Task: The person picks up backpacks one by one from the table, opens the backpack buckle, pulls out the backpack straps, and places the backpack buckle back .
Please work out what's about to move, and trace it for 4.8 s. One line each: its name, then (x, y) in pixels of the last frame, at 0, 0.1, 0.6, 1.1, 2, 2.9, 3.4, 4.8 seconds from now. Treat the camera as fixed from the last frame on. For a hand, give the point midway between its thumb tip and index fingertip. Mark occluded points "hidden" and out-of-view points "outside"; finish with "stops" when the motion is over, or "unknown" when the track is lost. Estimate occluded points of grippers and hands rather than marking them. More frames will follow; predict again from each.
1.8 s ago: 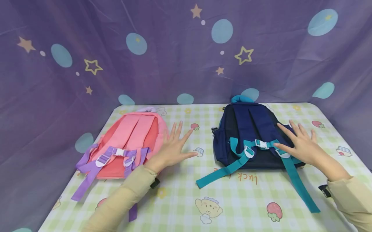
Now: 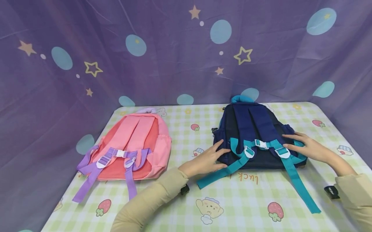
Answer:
navy backpack with teal straps: (255, 136) (255, 136) (255, 136) (250, 137) (238, 140) (223, 140) (220, 140) (218, 140)
left hand: (225, 158) (225, 158) (224, 158) (220, 161) (206, 166) (190, 167) (185, 167) (199, 151)
right hand: (280, 140) (280, 141) (280, 141) (276, 144) (262, 147) (246, 147) (242, 148) (231, 148)

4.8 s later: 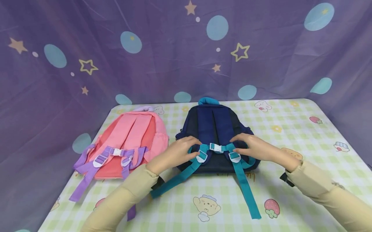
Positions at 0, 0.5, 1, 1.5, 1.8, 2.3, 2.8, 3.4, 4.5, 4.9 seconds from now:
white pronged buckle clip: (213, 147) (213, 147) (213, 147) (213, 147) (213, 147) (213, 145) (213, 144) (212, 145) (208, 142) (206, 140)
left hand: (196, 149) (206, 147) (209, 147) (210, 148) (210, 148) (209, 146) (209, 145) (208, 146) (203, 143) (201, 142)
right hand: (228, 146) (220, 147) (216, 147) (214, 149) (214, 150) (213, 148) (212, 147) (212, 148) (218, 148) (218, 150)

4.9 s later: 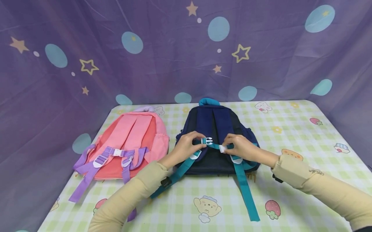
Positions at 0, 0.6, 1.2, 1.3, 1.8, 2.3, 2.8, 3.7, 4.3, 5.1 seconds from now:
white pronged buckle clip: (208, 140) (205, 137) (203, 135) (203, 134) (203, 134) (204, 135) (204, 136) stops
left hand: (202, 142) (200, 139) (197, 136) (197, 135) (197, 135) (197, 136) (198, 137) stops
right hand: (219, 151) (217, 151) (216, 151) (216, 151) (214, 141) (207, 136) stops

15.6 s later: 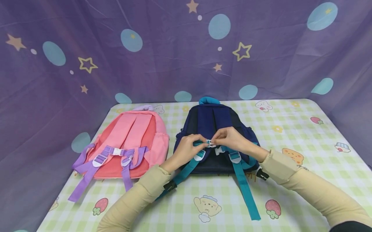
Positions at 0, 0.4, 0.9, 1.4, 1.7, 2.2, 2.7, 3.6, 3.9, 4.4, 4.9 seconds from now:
white pronged buckle clip: (210, 143) (210, 143) (210, 143) (211, 144) (212, 144) (212, 146) (213, 145) (215, 147) stops
left hand: (204, 144) (204, 146) (204, 147) (203, 146) (205, 147) (203, 147) (204, 147) (208, 154) (208, 154) (205, 145) (207, 144)
right hand: (209, 142) (209, 141) (209, 141) (209, 142) (210, 141) (211, 143) (212, 143) (213, 146) stops

